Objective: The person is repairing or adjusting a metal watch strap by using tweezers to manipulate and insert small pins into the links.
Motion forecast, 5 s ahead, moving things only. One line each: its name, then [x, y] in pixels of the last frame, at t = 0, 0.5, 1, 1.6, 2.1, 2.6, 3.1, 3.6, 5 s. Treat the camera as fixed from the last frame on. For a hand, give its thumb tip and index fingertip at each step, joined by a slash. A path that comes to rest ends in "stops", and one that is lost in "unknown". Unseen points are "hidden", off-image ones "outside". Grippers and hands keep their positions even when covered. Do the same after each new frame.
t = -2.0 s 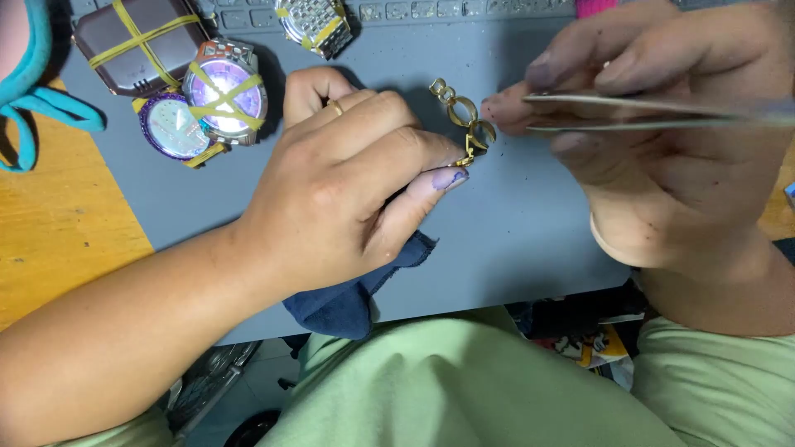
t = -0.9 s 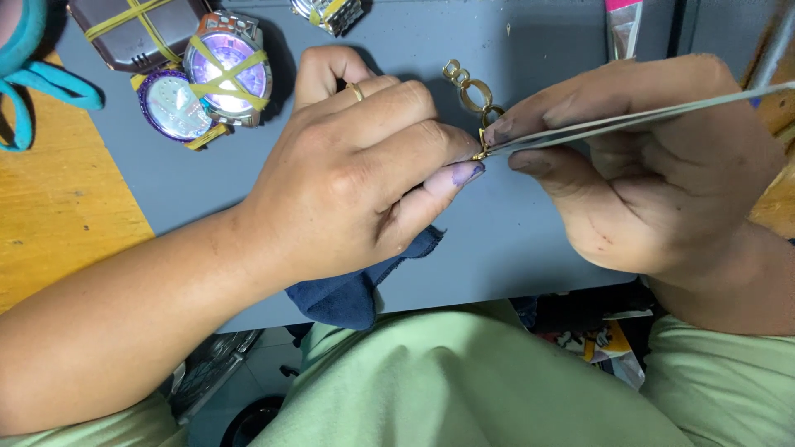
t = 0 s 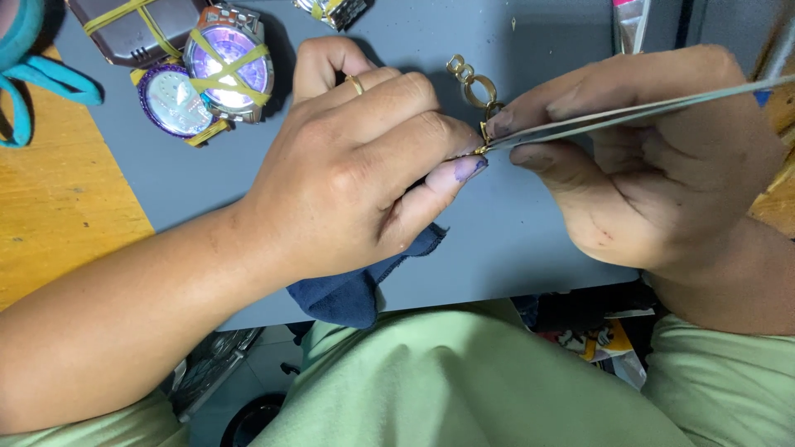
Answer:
gold link watch with strap: [481, 148] [482, 153] [485, 153] [501, 163] [460, 162] [429, 132] [480, 214] [471, 230] [468, 222]
metal tweezers: [640, 113] [646, 129] [651, 119] [693, 148] [706, 128] [660, 37] [567, 177] [493, 227] [491, 210]
left hand: [469, 151]/[464, 149] [469, 153]/[463, 158] [470, 157]/[470, 153] [481, 161]/[490, 150] [428, 166]/[457, 150] [403, 117]/[435, 157] [439, 213]/[470, 204] [447, 209]/[481, 224] [452, 193]/[467, 217]
right hand: [509, 138]/[564, 111] [510, 137]/[545, 150] [506, 142]/[552, 129] [635, 158]/[696, 127] [647, 144]/[727, 176] [588, 113]/[634, 8] [557, 137]/[540, 134] [521, 185]/[491, 174] [484, 230]/[503, 176]

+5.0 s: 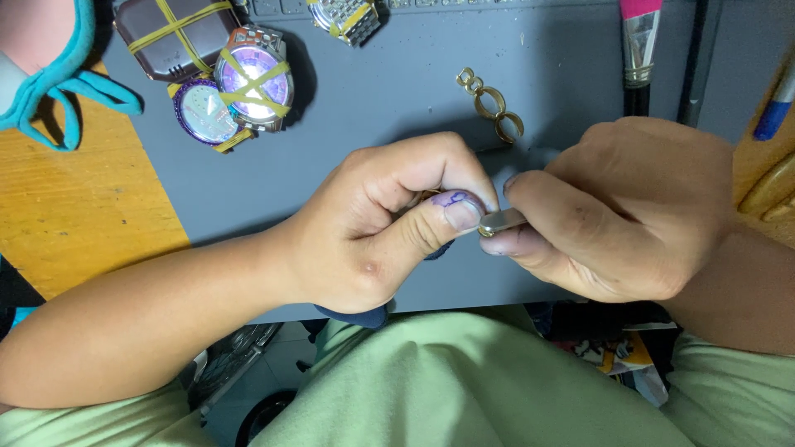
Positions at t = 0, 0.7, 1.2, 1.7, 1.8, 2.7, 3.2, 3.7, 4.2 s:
gold link watch with strap: [484, 231] [479, 231] [467, 210] [447, 216] [445, 217] [437, 209] [444, 220] [475, 217] [487, 203]
metal tweezers: [507, 220] [500, 221] [504, 210] [496, 229] [492, 230] [486, 225] [488, 259] [555, 120] [583, 198]
left hand: [469, 205]/[483, 226] [466, 209]/[472, 227] [468, 226]/[483, 215] [476, 234]/[459, 242] [476, 235]/[463, 241] [472, 219]/[468, 231] [479, 236]/[463, 249] [474, 225]/[489, 215] [478, 207]/[495, 201]
right hand: [499, 239]/[519, 188] [499, 238]/[528, 195] [504, 222]/[511, 179] [497, 230]/[524, 206] [493, 242]/[512, 202] [507, 195]/[522, 199] [494, 266]/[518, 219] [567, 106]/[537, 91] [519, 203]/[529, 191]

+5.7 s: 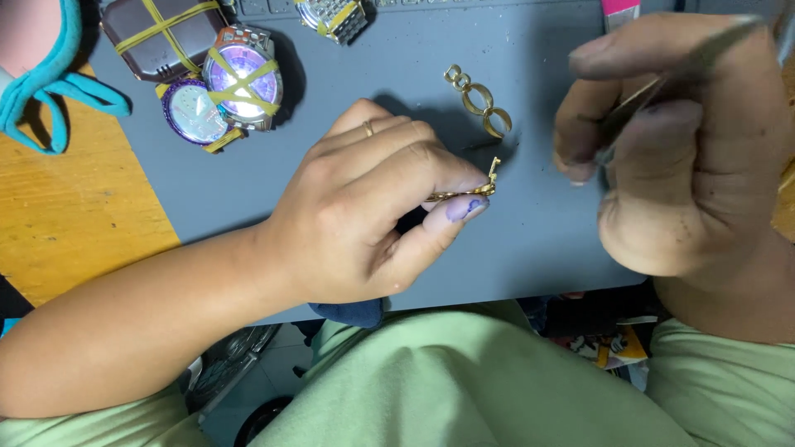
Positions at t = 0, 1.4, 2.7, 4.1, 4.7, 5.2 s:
gold link watch with strap: [477, 191] [475, 191] [473, 191] [479, 187] [486, 186] [476, 170]
metal tweezers: [671, 87] [619, 150] [612, 152] [617, 149] [653, 133] [654, 116]
left hand: [468, 198]/[471, 192] [471, 198]/[465, 186] [468, 197]/[465, 191] [470, 189]/[468, 188] [479, 188]/[491, 168] [465, 187]/[465, 154]
right hand: [662, 92]/[593, 58] [511, 200]/[572, 138] [513, 181]/[574, 131] [517, 175]/[585, 131] [591, 148]/[630, 114] [584, 138]/[614, 109]

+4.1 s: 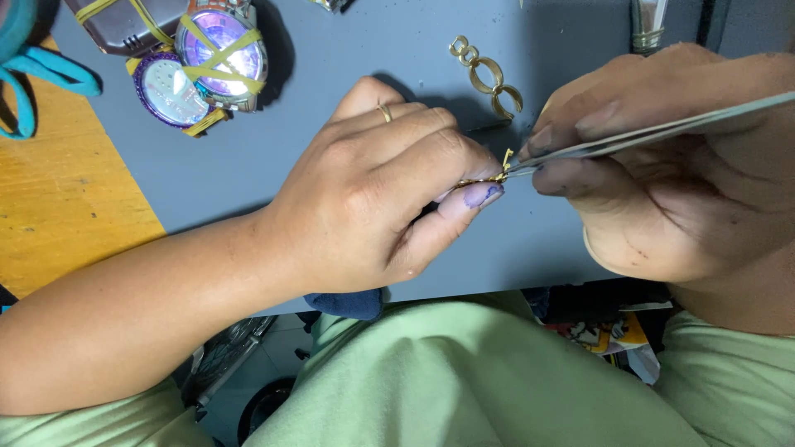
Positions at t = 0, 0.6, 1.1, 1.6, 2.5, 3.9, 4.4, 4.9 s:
gold link watch with strap: [492, 178] [501, 177] [489, 159] [482, 185] [506, 182] [499, 196] [488, 181] [503, 177]
metal tweezers: [652, 134] [699, 115] [701, 95] [570, 204] [612, 222] [591, 247] [613, 225] [612, 222]
left hand: [482, 181]/[479, 178] [493, 180]/[506, 156] [477, 177]/[477, 140] [459, 205]/[471, 160] [492, 187]/[509, 163] [489, 204]/[509, 181] [488, 196]/[498, 174] [483, 194]/[511, 164]
right hand: [533, 163]/[615, 113] [623, 132]/[672, 92] [615, 121]/[652, 87] [513, 175]/[505, 155] [530, 188]/[535, 169] [526, 169]/[530, 174] [529, 181]/[538, 174] [523, 186]/[544, 155]

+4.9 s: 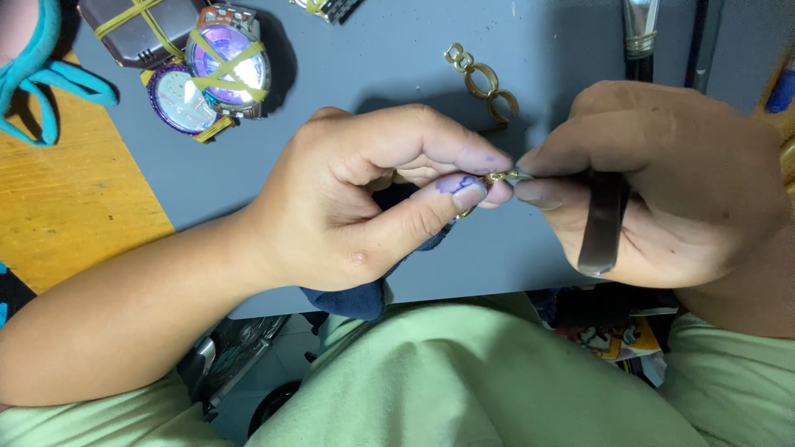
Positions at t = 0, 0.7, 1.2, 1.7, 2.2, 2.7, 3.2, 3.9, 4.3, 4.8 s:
gold link watch with strap: [496, 178] [492, 175] [489, 180] [489, 175] [466, 151] [460, 176] [457, 178] [455, 174] [456, 172] [461, 176]
metal tweezers: [604, 221] [606, 169] [606, 185] [606, 182] [538, 180] [493, 180] [507, 183] [491, 181] stops
left hand: [472, 192]/[499, 164] [456, 182]/[487, 163] [453, 172]/[484, 163] [452, 171]/[480, 157] [440, 165]/[454, 137] [440, 185]/[444, 166] [439, 184]/[445, 167] [433, 181]/[442, 169] [433, 181]/[442, 169] [440, 190]/[444, 171]
right hand: [519, 186]/[537, 156] [527, 144]/[536, 148] [538, 164]/[524, 164] [539, 158]/[529, 150] [535, 144]/[516, 156] [498, 185]/[490, 154] [513, 171]/[502, 151] [497, 163]/[491, 151] [498, 156]/[491, 150] [501, 141]/[487, 153]

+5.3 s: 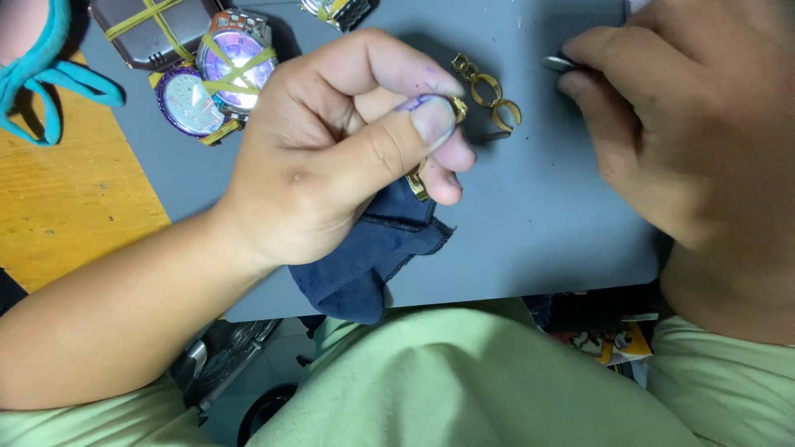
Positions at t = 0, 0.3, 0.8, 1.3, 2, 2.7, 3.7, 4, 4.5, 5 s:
gold link watch with strap: [457, 109] [443, 90] [487, 157] [496, 166] [498, 168] [498, 167] [500, 168] [503, 173] [507, 189] [513, 192]
metal tweezers: [565, 63] [535, 76] stops
small dark metal pin: [494, 137] [476, 138] [523, 162] [527, 181] [521, 178] [519, 181] [519, 181] [522, 184] [527, 198] [532, 204]
left hand: [436, 122]/[445, 101] [422, 103]/[436, 80] [467, 171]/[474, 144] [476, 181]/[476, 156] [473, 181]/[481, 158] [475, 178]/[483, 155] [479, 179]/[481, 159] [480, 187]/[485, 160] [487, 193]/[489, 185] [481, 202]/[489, 192]
right hand: [576, 64]/[579, 54] [495, 121]/[512, 138] [520, 161]/[544, 143] [532, 191]/[550, 171] [530, 196]/[547, 169] [529, 187]/[552, 168] [529, 192]/[547, 170] [531, 194]/[548, 174] [526, 193]/[538, 178] [527, 195]/[536, 182]

